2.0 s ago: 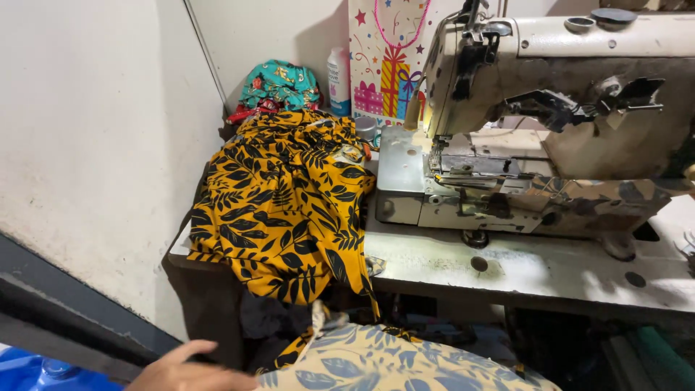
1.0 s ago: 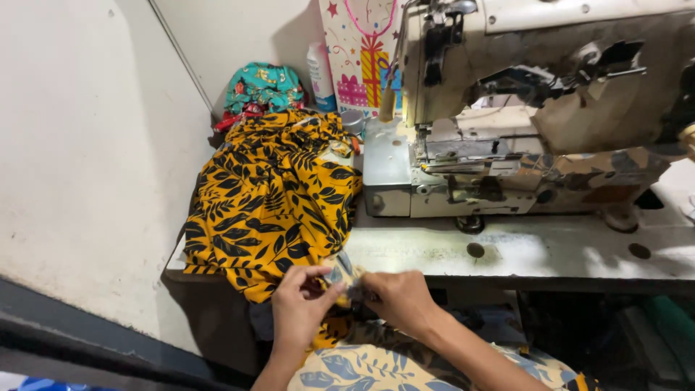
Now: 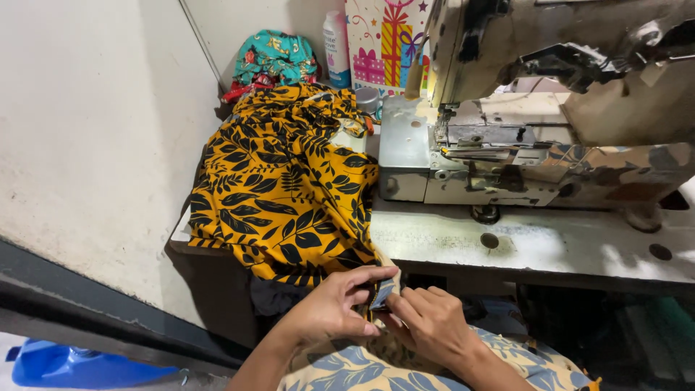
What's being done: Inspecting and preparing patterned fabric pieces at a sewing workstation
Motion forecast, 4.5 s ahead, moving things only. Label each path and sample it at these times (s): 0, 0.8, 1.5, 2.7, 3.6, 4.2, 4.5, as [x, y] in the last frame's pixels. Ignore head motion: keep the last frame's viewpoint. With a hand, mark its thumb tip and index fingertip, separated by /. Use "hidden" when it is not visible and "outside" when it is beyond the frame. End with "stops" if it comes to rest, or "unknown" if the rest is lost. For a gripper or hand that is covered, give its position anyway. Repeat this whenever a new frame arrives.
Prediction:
black thread snips: [387, 310] [382, 317] [368, 340] [415, 326] [422, 268] [405, 282] [406, 283]
yellow leaf-print fabric piece: [285, 212] [283, 210] [276, 220] [293, 268] [316, 300] [313, 305] [311, 306]
left hand: [380, 333]/[396, 273] [380, 340]/[402, 271] [369, 254]/[361, 238] [335, 308]/[338, 298] [395, 291]/[403, 262] [408, 303]/[407, 261] [418, 311]/[406, 261]
right hand: [384, 310]/[392, 303] [387, 317]/[393, 314] [370, 343]/[368, 338] [418, 337]/[426, 331] [423, 278]/[432, 266] [415, 288]/[412, 285] [417, 296]/[417, 295]

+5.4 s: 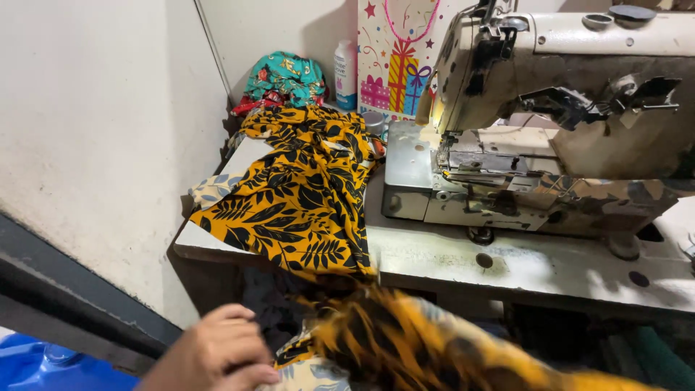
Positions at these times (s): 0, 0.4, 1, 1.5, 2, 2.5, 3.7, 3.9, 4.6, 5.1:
black thread snips: hidden hidden hidden [417, 309] [387, 320] [372, 323] [368, 327] [374, 324] [363, 351] [370, 321]
yellow leaf-print fabric piece: [378, 348] [411, 363] [351, 376] [351, 376] [351, 376] [351, 376] [351, 376] [351, 376] [351, 376] hidden
yellow leaf-print fabric piece: [295, 215] [295, 215] [295, 215] [289, 219] [288, 229] [290, 232] [290, 232] [290, 232] [291, 251] [385, 311]
left hand: [287, 371]/[277, 358] [438, 343]/[443, 343] [361, 297]/[349, 282] [345, 287]/[354, 264] [357, 326]/[374, 282] [355, 332]/[388, 294] [357, 349]/[382, 287] [357, 351]/[383, 289] [354, 241]/[359, 221] [385, 256]/[399, 237]

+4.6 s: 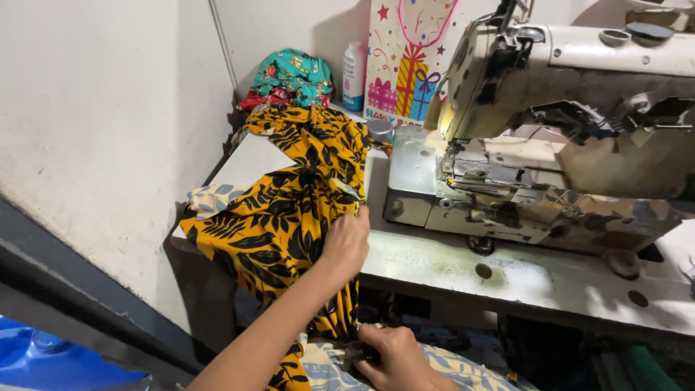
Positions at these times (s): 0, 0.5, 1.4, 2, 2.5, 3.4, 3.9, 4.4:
black thread snips: [361, 352] [369, 322] [385, 267] [372, 275] [374, 274] hidden hidden hidden
yellow leaf-print fabric piece: [293, 248] [390, 312] [368, 338] [358, 342] [356, 344] [389, 340] [374, 362] [369, 371]
yellow leaf-print fabric piece: [315, 139] [315, 139] [315, 139] [315, 139] [315, 139] [315, 139] [315, 139] [289, 181]
left hand: [356, 241]/[363, 222] [389, 257]/[405, 239] [373, 290]/[378, 250] [376, 291]/[380, 258] [384, 301]/[381, 255] [393, 322]/[417, 296] [291, 351]/[302, 334] [321, 239]/[333, 214]

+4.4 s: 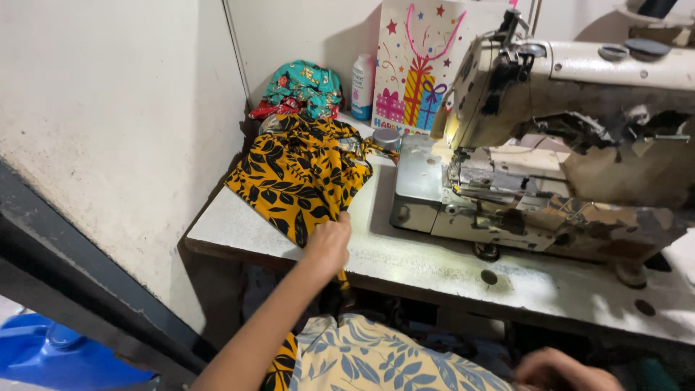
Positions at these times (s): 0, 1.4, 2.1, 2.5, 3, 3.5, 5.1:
black thread snips: hidden [387, 345] [388, 344] [390, 345] [384, 326] [432, 329] [383, 288]
yellow leaf-print fabric piece: [302, 190] [314, 223] [305, 221] [303, 222] [303, 230] [302, 251] [391, 344]
left hand: [330, 246]/[342, 223] [383, 359]/[400, 301] [385, 365]/[401, 303] [380, 373]/[400, 306] [377, 312]/[374, 315] [375, 269]/[393, 248] [394, 311]/[393, 266]
right hand: [503, 387]/[504, 376] [388, 341]/[398, 343] [387, 351]/[398, 351] [392, 345]/[402, 352] [365, 332]/[373, 336] [431, 342]/[442, 338] [393, 291]/[396, 291]

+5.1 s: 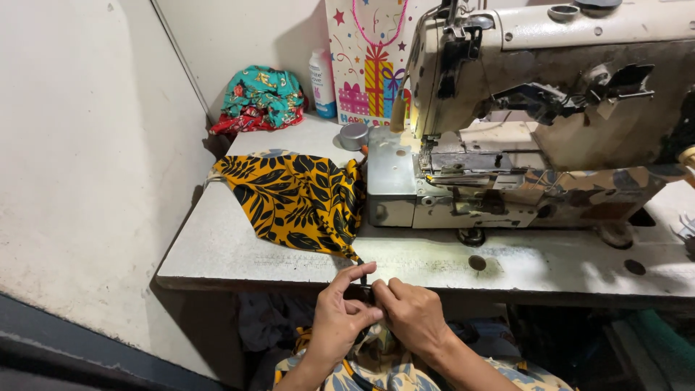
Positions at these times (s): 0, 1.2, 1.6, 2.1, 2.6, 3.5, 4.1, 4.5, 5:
black thread snips: [368, 290] hidden [462, 350] [399, 303] [395, 335] [385, 337] [387, 338] [378, 356] [376, 376]
yellow leaf-print fabric piece: [375, 358] outside stops
yellow leaf-print fabric piece: [302, 201] [302, 201] [290, 207] [303, 225] [311, 233] [312, 237] [305, 241] [297, 244] [284, 244]
left hand: [383, 313]/[375, 266] [334, 294]/[333, 292] [336, 259]/[352, 245] [356, 319]/[359, 282] [371, 340]/[386, 305] [366, 361]/[390, 317] [385, 288]/[375, 288] [347, 241]/[352, 244] [329, 278]/[331, 249]
right hand: [379, 290]/[383, 291] [643, 363]/[640, 336] [442, 354]/[451, 349] [387, 304]/[392, 290] [391, 335]/[401, 327] [380, 342]/[391, 339] [364, 336]/[373, 339] [373, 359]/[377, 349] [382, 370]/[376, 366]

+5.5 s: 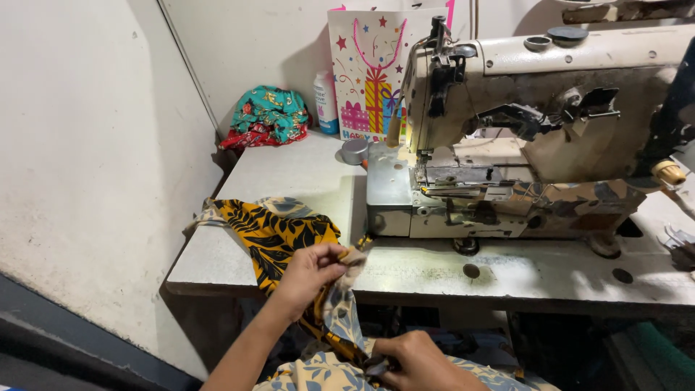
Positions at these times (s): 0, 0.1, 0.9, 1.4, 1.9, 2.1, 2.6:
black thread snips: [377, 367] [388, 353] [401, 262] [386, 268] [392, 276] [391, 275] [523, 253]
left hand: [346, 270]/[349, 257] [354, 273]/[353, 260] [376, 285]/[384, 244] [393, 300]/[396, 255] [397, 308]/[394, 254] [398, 311]/[394, 256] [405, 293]/[404, 261]
right hand: [380, 369]/[377, 365] [377, 361]/[378, 350] [397, 266]/[404, 264] [398, 277]/[392, 265] [402, 282]/[399, 278] [402, 283]/[401, 284] [392, 316]/[401, 302]

